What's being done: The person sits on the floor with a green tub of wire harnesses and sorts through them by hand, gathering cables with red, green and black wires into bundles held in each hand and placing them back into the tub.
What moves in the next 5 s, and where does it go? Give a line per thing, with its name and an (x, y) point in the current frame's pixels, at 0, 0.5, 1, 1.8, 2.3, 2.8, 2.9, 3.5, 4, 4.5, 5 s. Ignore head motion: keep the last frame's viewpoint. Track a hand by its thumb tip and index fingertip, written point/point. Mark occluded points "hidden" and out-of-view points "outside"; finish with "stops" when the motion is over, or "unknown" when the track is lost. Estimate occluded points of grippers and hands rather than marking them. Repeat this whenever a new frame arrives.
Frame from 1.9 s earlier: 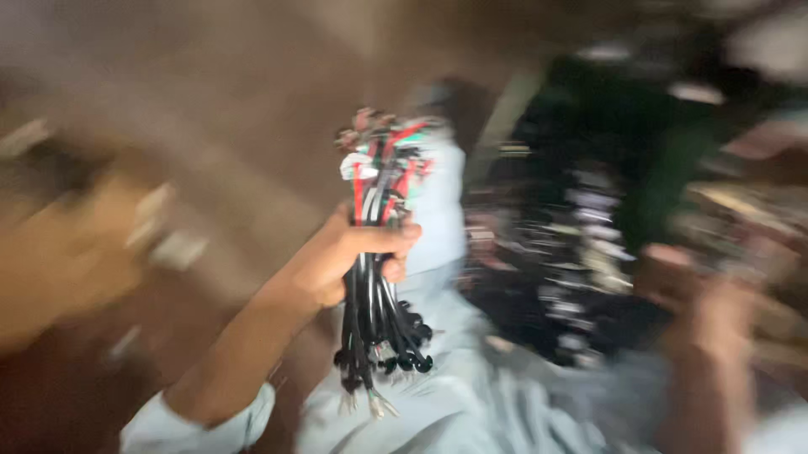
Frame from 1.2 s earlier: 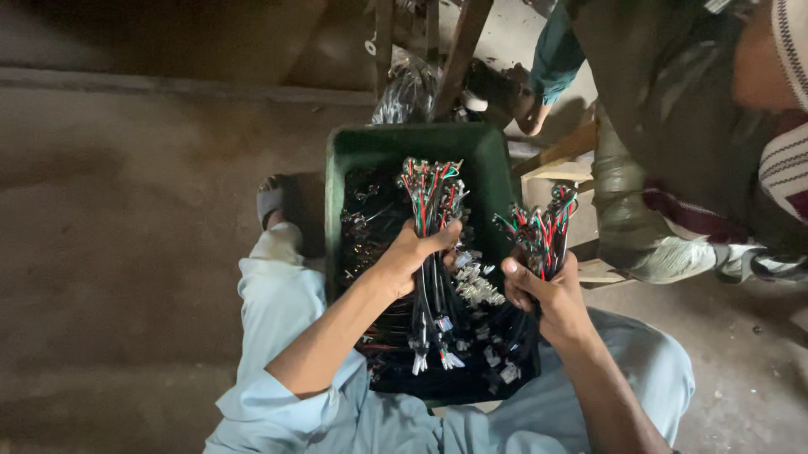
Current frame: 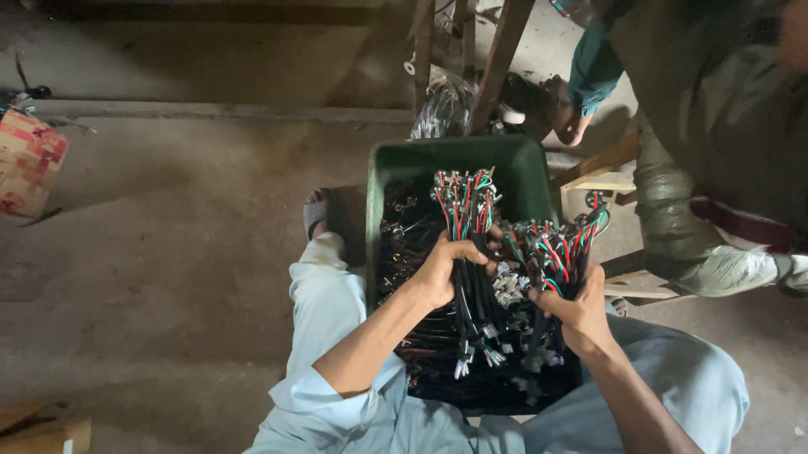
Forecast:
bundle of black wire harnesses with white connectors: (470, 265) (471, 270) (479, 274) (473, 273) (477, 275) (477, 279) (471, 277) (479, 280) (476, 275) (478, 280) (484, 286)
thick bundle of black harnesses with red and green wires: (555, 280) (571, 272) (564, 275) (565, 274) (573, 275) (585, 278) (591, 275) (582, 275) (591, 274) (575, 282) (556, 279)
left hand: (482, 257)/(495, 234) (494, 235)/(497, 242) (511, 266)/(508, 249) (488, 237)/(504, 241) (489, 244)/(512, 245) (503, 267)/(504, 262) (494, 252)/(496, 251) (501, 275)/(507, 274) (502, 258)/(498, 249) (502, 261)/(495, 249) (512, 271)/(510, 261)
right hand: (533, 291)/(539, 277) (550, 280)/(551, 260) (526, 262)/(534, 248) (548, 261)/(554, 251) (536, 262)/(547, 245) (551, 254)/(561, 247) (556, 252)/(568, 247) (545, 252)/(561, 255) (560, 245)/(574, 249) (535, 256)/(549, 253) (523, 257)/(528, 253)

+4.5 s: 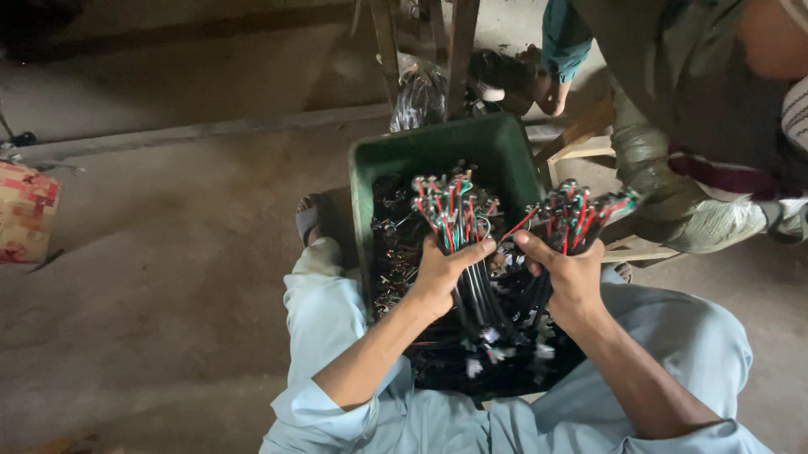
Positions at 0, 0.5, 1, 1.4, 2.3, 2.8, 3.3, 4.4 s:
thick bundle of black harnesses with red and green wires: (563, 257) (543, 257) (544, 252) (573, 249) (561, 252) (557, 255) (536, 265) (549, 262)
left hand: (488, 245)/(481, 235) (500, 254)/(497, 245) (482, 263)/(483, 255) (483, 235)/(478, 229) (477, 237)/(474, 235) (473, 241)/(468, 236) (485, 249)/(480, 237) (465, 234)/(471, 223)
right hand: (520, 237)/(534, 232) (508, 239)/(513, 234) (512, 237)/(519, 228) (530, 232)/(541, 229) (527, 244)/(537, 232) (520, 239)/(527, 234) (507, 252)/(512, 240) (518, 244)/(529, 235)

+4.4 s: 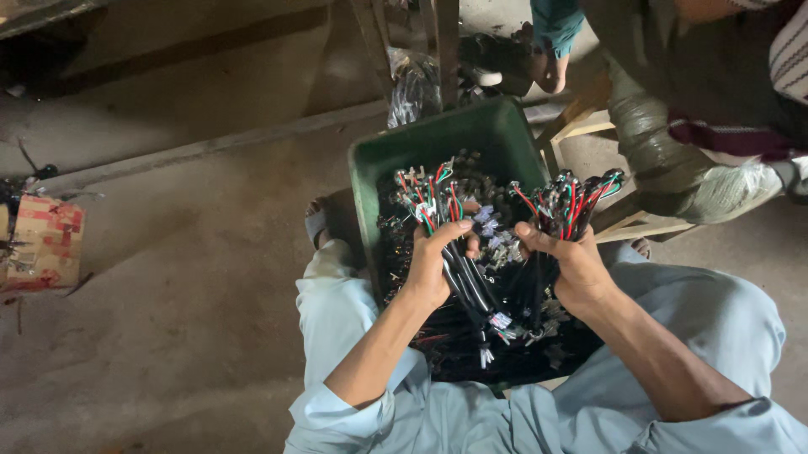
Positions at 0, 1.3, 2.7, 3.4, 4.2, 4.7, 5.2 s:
left hand: (465, 226)/(471, 214) (496, 237)/(493, 225) (481, 230)/(482, 223) (453, 211)/(467, 214) (495, 240)/(492, 235) (499, 238)/(489, 235) (462, 235)/(474, 233)
right hand: (520, 232)/(531, 221) (506, 240)/(506, 223) (501, 244)/(507, 216) (517, 245)/(521, 220) (522, 239)/(529, 216) (517, 236)/(531, 213) (517, 239)/(523, 215)

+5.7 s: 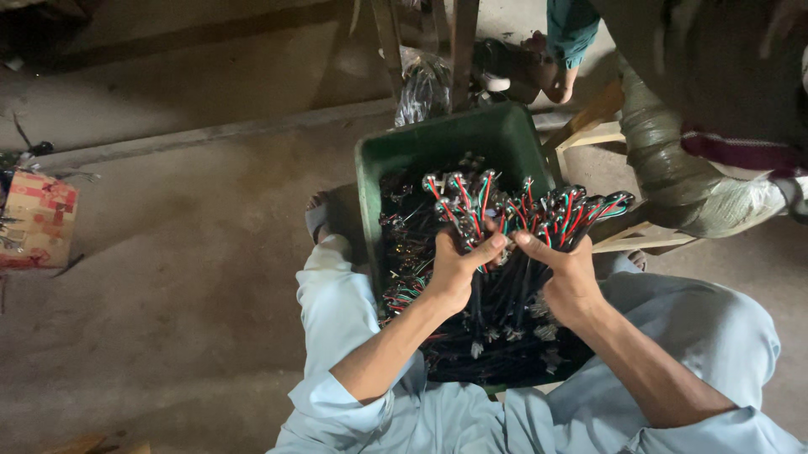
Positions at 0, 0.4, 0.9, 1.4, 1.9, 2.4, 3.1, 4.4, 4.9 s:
left hand: (502, 240)/(492, 231) (501, 240)/(499, 233) (474, 220)/(481, 225) (508, 236)/(506, 236) (513, 248)/(504, 253) (480, 220)/(493, 226) (476, 217)/(496, 221) (493, 239)/(493, 229) (495, 239)/(491, 225)

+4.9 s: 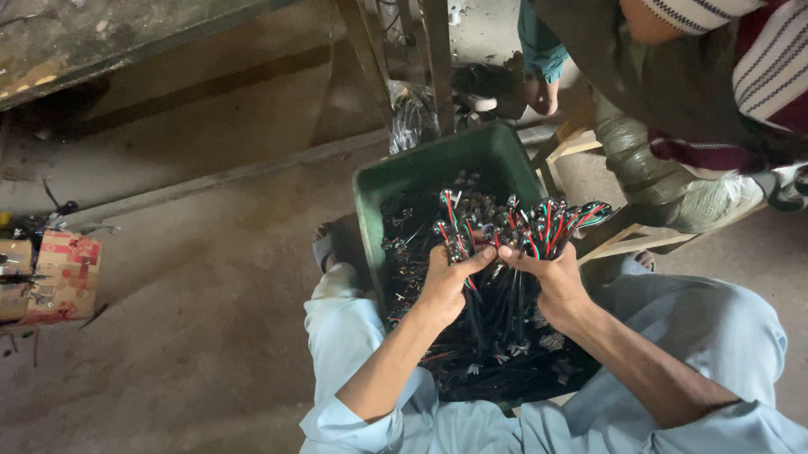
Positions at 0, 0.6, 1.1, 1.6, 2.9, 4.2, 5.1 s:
left hand: (489, 252)/(484, 239) (487, 248)/(488, 238) (491, 250)/(493, 247) (474, 250)/(487, 241) (485, 249)/(473, 239) (484, 267)/(486, 243) (472, 238)/(472, 237)

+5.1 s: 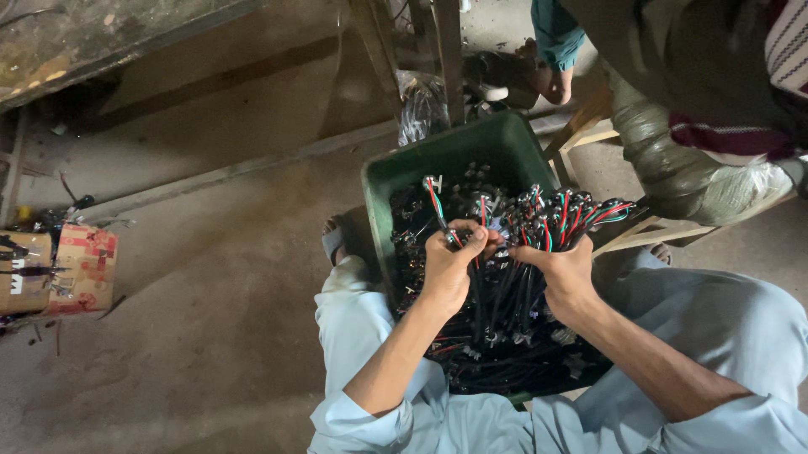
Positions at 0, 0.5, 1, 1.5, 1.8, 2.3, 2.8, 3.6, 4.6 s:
bundle of black wire harnesses with white connectors: (467, 262) (471, 261) (462, 261) (461, 257) (456, 256) (454, 254) (466, 254) (454, 230) (424, 207)
thick bundle of black harnesses with red and green wires: (545, 252) (542, 257) (539, 254) (538, 250) (533, 250) (535, 253) (522, 257) (507, 257) (538, 252)
left hand: (483, 231)/(483, 231) (505, 245)/(506, 243) (486, 238)/(495, 234) (500, 241)/(493, 227) (486, 251)/(484, 233) (457, 220)/(455, 207) (466, 220)/(494, 197) (456, 215)/(489, 196) (440, 196)/(458, 191)
right hand: (513, 252)/(527, 227) (512, 256)/(519, 232) (503, 252)/(512, 225) (509, 246)/(518, 221) (502, 252)/(511, 225) (503, 251)/(515, 224) (485, 260)/(501, 227) (474, 277)/(487, 246) (503, 264)/(517, 230)

